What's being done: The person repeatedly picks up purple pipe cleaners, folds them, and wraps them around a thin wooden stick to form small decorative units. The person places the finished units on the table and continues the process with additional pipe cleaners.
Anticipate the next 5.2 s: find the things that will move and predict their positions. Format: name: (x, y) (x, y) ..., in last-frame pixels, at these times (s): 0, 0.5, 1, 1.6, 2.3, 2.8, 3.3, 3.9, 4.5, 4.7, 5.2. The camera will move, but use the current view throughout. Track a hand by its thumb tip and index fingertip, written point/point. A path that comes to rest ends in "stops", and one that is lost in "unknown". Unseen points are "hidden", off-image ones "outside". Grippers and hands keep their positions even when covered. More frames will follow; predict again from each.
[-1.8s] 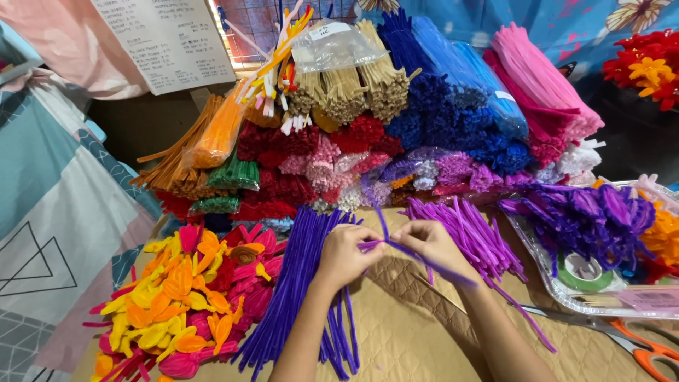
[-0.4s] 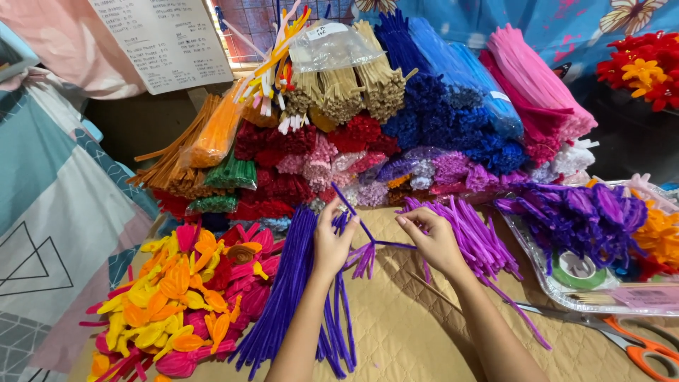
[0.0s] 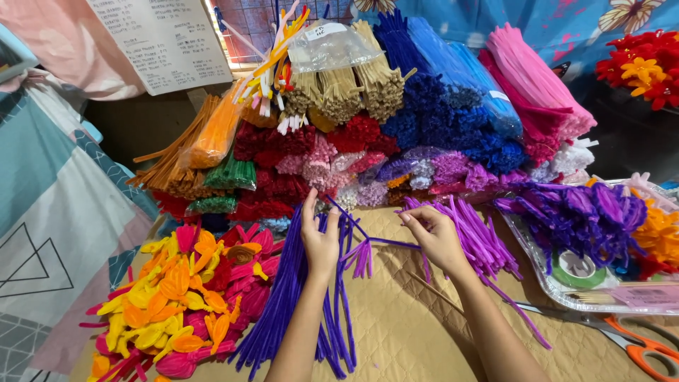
purple pipe cleaner with magenta strands: (367, 243) (367, 243) (367, 243) (367, 243) (367, 243) (367, 243) (367, 243) (370, 232) (390, 242) (388, 241) (384, 243)
thin wooden stick: (436, 293) (436, 293) (436, 293) (436, 293) (436, 293) (436, 293) (436, 293) (440, 316) (393, 228) (371, 232) (383, 230)
left hand: (335, 211)/(315, 190) (332, 210)/(312, 190) (331, 210)/(311, 190) (319, 175)/(337, 158) (375, 251)/(434, 252) (384, 232)/(398, 217) (305, 196)/(324, 193) (373, 231)/(374, 232) (395, 249)/(395, 245) (391, 242)/(388, 237) (389, 237)/(384, 244)
right hand: (404, 218)/(400, 218) (407, 216)/(403, 215) (407, 216)/(402, 217) (468, 233)/(375, 228) (443, 176)/(405, 164) (448, 172)/(426, 164) (437, 183)/(424, 181) (450, 283)/(450, 291) (410, 227)/(403, 222) (408, 239)/(393, 232) (405, 244)/(396, 237)

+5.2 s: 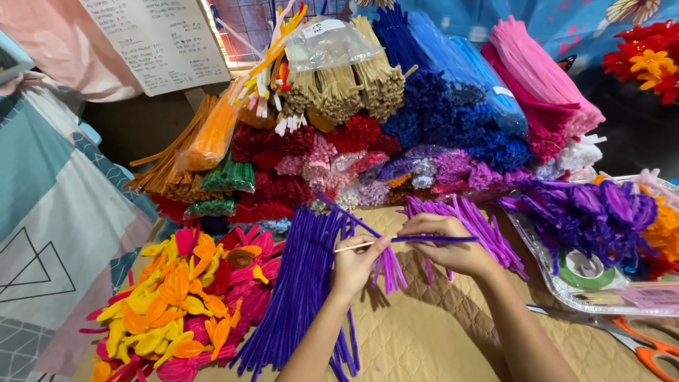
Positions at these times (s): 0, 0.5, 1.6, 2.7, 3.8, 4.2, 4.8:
purple pipe cleaner with magenta strands: (385, 244) (388, 256) (348, 201) (360, 224) (368, 228) (364, 222) (364, 212)
thin wooden stick: (380, 242) (387, 251) (359, 195) (366, 230) (369, 232) (366, 227) (363, 219)
left hand: (391, 237)/(386, 244) (401, 254)/(392, 260) (352, 198)/(351, 206) (380, 231)/(365, 244) (377, 239)/(367, 242) (367, 231)/(360, 233) (369, 220)/(363, 226)
right hand: (407, 244)/(398, 237) (404, 245)/(403, 244) (384, 220)/(380, 216) (392, 227)/(391, 230) (391, 230)/(387, 227) (394, 221)/(393, 220) (397, 214)/(396, 211)

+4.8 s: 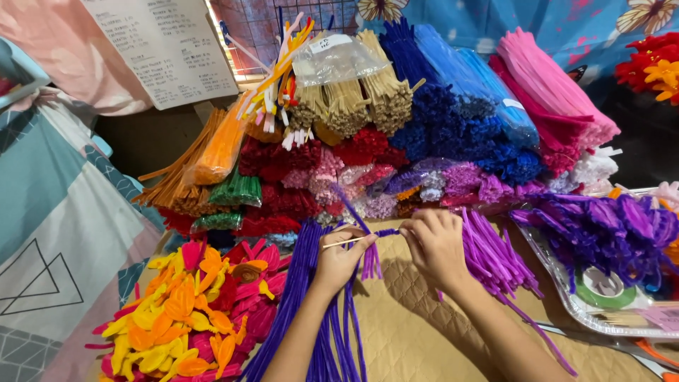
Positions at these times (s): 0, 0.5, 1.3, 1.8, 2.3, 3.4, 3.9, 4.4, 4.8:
purple pipe cleaner with magenta strands: (372, 238) (381, 261) (398, 246) (399, 268) (386, 268) (385, 273) (383, 272) (388, 265) (390, 263)
thin wooden stick: (370, 237) (378, 254) (396, 238) (396, 263) (384, 268) (383, 277) (381, 274) (389, 264) (390, 262)
left hand: (376, 237)/(370, 243) (385, 259)/(381, 261) (394, 254)/(380, 227) (358, 256)/(356, 254) (346, 261)/(345, 271) (361, 255)/(355, 252) (358, 252)/(354, 249) (361, 253)/(358, 254) (365, 250)/(358, 250)
right hand: (405, 231)/(404, 227) (402, 249)/(394, 266) (398, 245)/(393, 241) (405, 270)/(402, 267) (389, 267)/(386, 272) (393, 274)/(389, 272) (394, 271)/(387, 270) (396, 264)/(392, 264) (400, 262)/(394, 260)

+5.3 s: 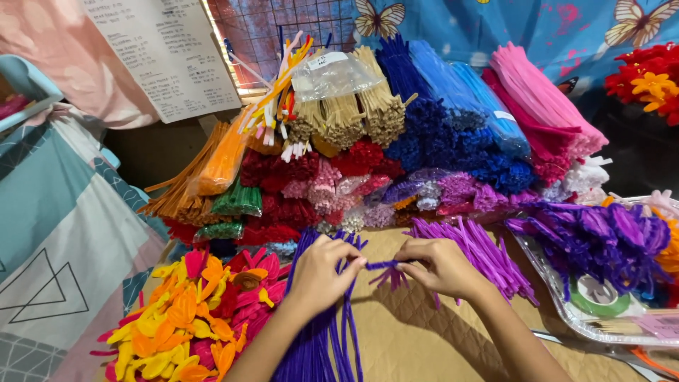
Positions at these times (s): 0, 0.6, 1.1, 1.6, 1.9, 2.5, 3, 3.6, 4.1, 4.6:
purple pipe cleaner with magenta strands: (387, 267) (383, 246) (375, 255) (351, 253) (371, 253) (376, 257) (384, 261) (403, 268) (418, 260) (393, 260)
thin wooden stick: (385, 265) (383, 244) (374, 253) (449, 240) (438, 249) stops
left hand: (364, 260)/(357, 262) (357, 246)/(364, 248) (385, 252)/(383, 261) (349, 248)/(347, 249) (371, 259)/(363, 250) (378, 263)/(365, 245) (389, 270)/(365, 250) (370, 294)/(361, 291) (371, 305)/(361, 298) (385, 263)/(390, 250)
right hand: (396, 266)/(392, 266) (397, 251)/(393, 244) (413, 255)/(404, 249) (454, 232)/(450, 227) (388, 280)/(386, 276) (397, 277)/(396, 279) (395, 267)/(389, 263) (409, 262)/(406, 264) (422, 252)/(419, 257) (411, 247)/(411, 262)

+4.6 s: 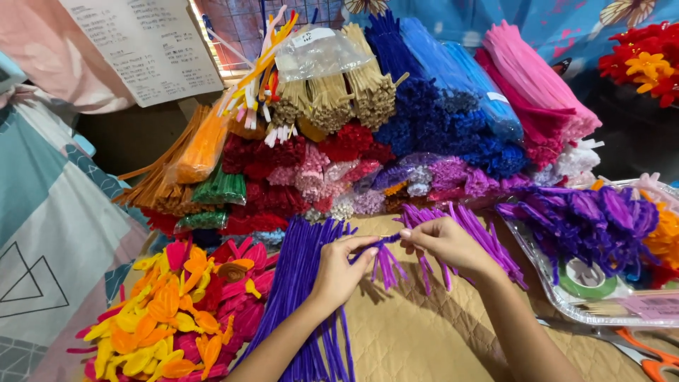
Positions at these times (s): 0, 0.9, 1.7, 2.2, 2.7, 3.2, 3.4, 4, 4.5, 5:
purple pipe cleaner with magenta strands: (383, 247) (364, 232) (392, 265) (390, 267) (384, 276) (383, 279) (384, 281) (396, 313) (394, 316) (386, 289)
left hand: (375, 250)/(380, 238) (353, 229)/(351, 233) (392, 252)/(395, 248) (382, 264)/(387, 241) (398, 282)/(397, 293) (401, 281)/(409, 267) (406, 285)/(415, 295) (414, 326)/(397, 348) (412, 329)/(394, 348) (405, 294)/(423, 294)
right hand: (401, 234)/(401, 250) (416, 245)/(420, 250) (396, 260)/(396, 258) (399, 265)/(397, 266) (386, 261)/(383, 265) (385, 265)/(381, 268) (393, 264)/(383, 262) (408, 295)/(391, 294) (407, 299)/(392, 299) (390, 268)/(376, 259)

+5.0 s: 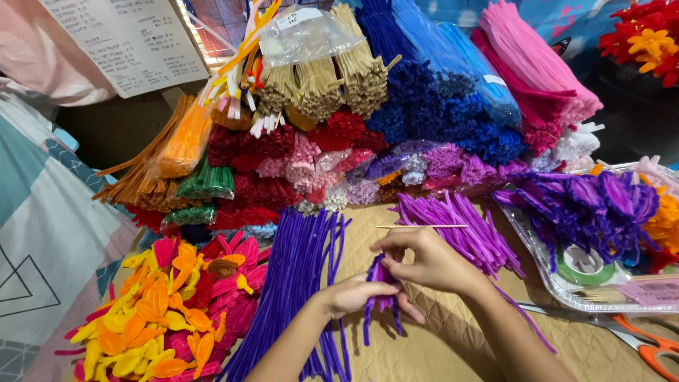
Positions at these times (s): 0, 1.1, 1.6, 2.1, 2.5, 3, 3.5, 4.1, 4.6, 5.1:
purple pipe cleaner with magenta strands: (381, 282) (345, 252) (335, 249) (328, 246) (318, 246) (338, 253) (330, 250) (336, 255) (340, 254) (354, 296)
left hand: (400, 287)/(418, 286) (362, 236)/(367, 205) (347, 230)/(351, 200) (339, 228)/(338, 197) (328, 225)/(328, 194) (353, 236)/(358, 204) (345, 233)/(349, 198) (358, 237)/(366, 205) (369, 239)/(371, 204) (371, 288)/(371, 292)
right hand: (384, 261)/(370, 252) (369, 245)/(363, 246) (356, 264)/(356, 235) (357, 259)/(361, 239) (351, 271)/(353, 267) (371, 249)/(363, 231) (351, 279)/(353, 237) (365, 261)/(365, 249) (370, 257)/(367, 251) (384, 280)/(376, 279)

